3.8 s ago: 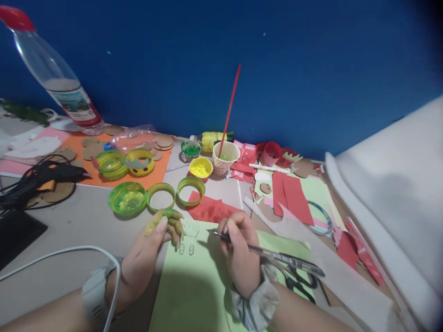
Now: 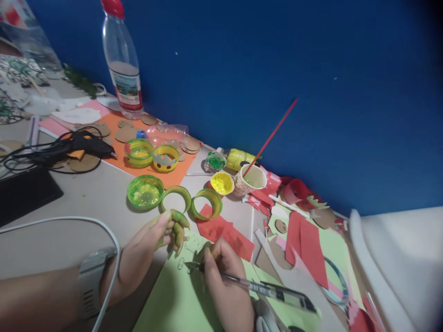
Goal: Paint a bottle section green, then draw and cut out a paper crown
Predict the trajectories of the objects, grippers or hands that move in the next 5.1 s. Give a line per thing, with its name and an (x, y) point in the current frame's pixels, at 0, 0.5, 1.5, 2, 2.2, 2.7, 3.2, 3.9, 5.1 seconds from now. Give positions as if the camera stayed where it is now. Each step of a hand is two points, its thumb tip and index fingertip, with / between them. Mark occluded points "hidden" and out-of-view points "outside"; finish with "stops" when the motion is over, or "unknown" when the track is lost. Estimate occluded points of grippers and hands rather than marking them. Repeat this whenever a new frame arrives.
clear pen with black cap: (251, 285) (240, 292) hidden hidden hidden (254, 293) (249, 296) (249, 291) (251, 290)
left hand: (172, 213)/(182, 227) (175, 213)/(183, 230) (176, 213)/(186, 231) (180, 212)/(186, 231) (180, 214)/(186, 232) (180, 213)/(184, 231) (177, 215)/(185, 233) (179, 218)/(186, 234) (179, 218)/(181, 237)
right hand: (204, 248)/(211, 268) (197, 254)/(204, 269) unknown

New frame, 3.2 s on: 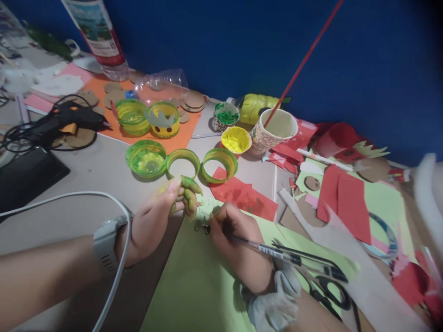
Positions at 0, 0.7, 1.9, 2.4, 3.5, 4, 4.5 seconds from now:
left hand: (184, 179)/(195, 197) (186, 183)/(196, 198) (185, 181)/(191, 201) (185, 182)/(193, 206) unknown

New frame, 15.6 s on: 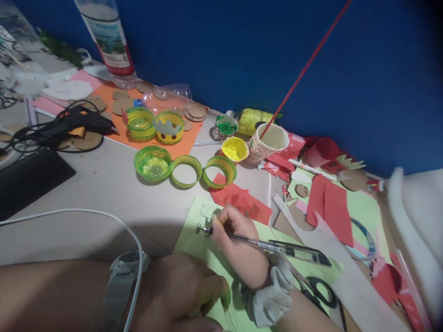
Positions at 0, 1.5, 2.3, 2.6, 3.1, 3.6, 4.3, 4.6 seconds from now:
left hand: outside/(210, 312) outside/(216, 311) outside/(220, 313) outside/(219, 315) outside/(216, 315) outside/(214, 311) stops

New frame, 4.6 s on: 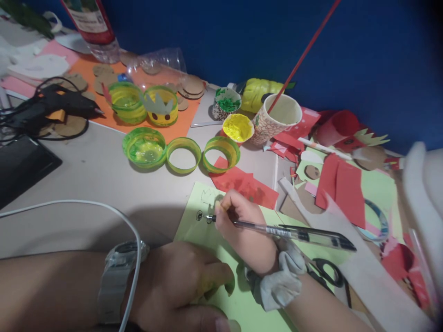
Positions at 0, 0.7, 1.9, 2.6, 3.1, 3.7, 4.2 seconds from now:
left hand: outside/(215, 301) outside/(216, 301) outside/(212, 297) (237, 327)/(212, 300) (236, 330)/(212, 301) (244, 327)/(216, 303) (241, 330)/(217, 301)

